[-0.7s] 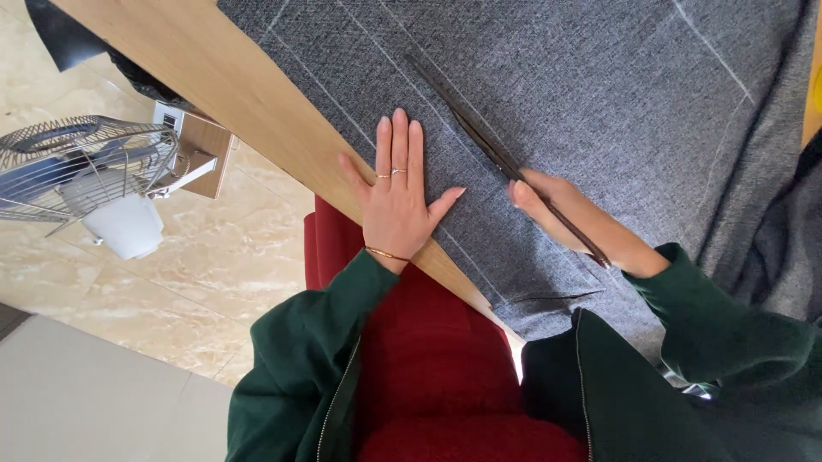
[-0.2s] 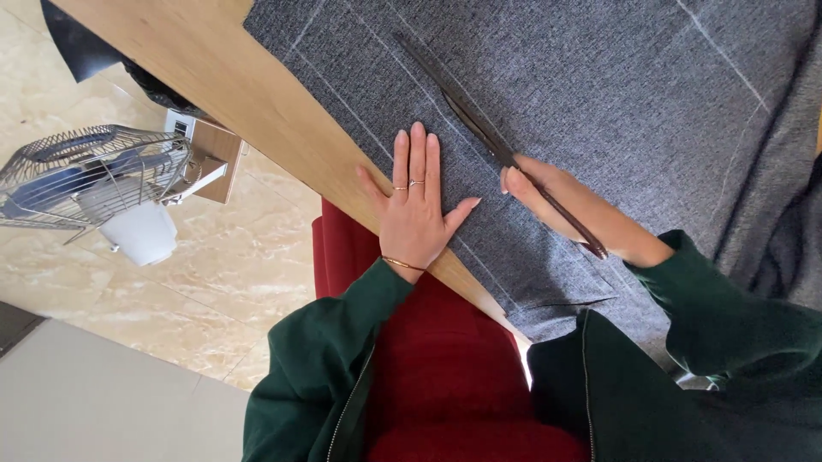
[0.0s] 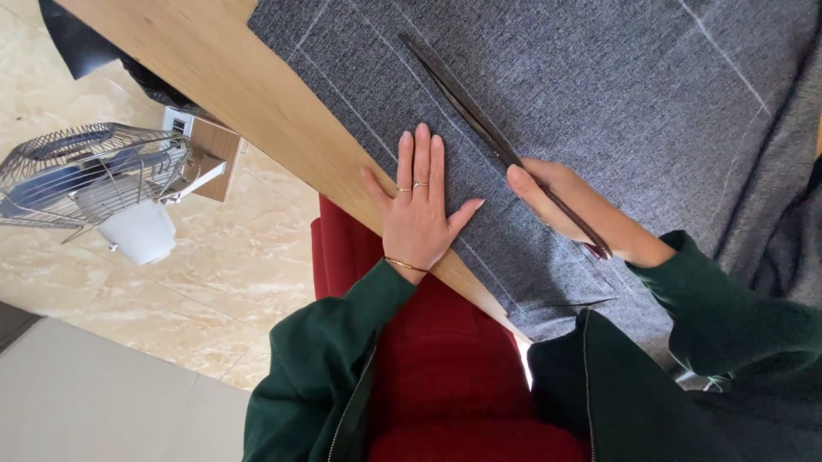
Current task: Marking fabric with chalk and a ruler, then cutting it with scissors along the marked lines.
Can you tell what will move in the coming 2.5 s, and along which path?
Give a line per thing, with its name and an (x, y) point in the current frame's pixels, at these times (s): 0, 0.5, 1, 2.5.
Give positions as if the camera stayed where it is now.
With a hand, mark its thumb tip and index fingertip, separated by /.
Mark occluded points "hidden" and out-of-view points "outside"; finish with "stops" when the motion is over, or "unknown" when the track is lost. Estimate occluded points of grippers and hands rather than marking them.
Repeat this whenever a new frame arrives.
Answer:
large dark tailor's scissors: (503, 150) (480, 124) (461, 104) (423, 51)
right hand: (507, 172)/(528, 203) (480, 137)/(492, 181) (463, 114)/(478, 162) (428, 79)/(462, 116)

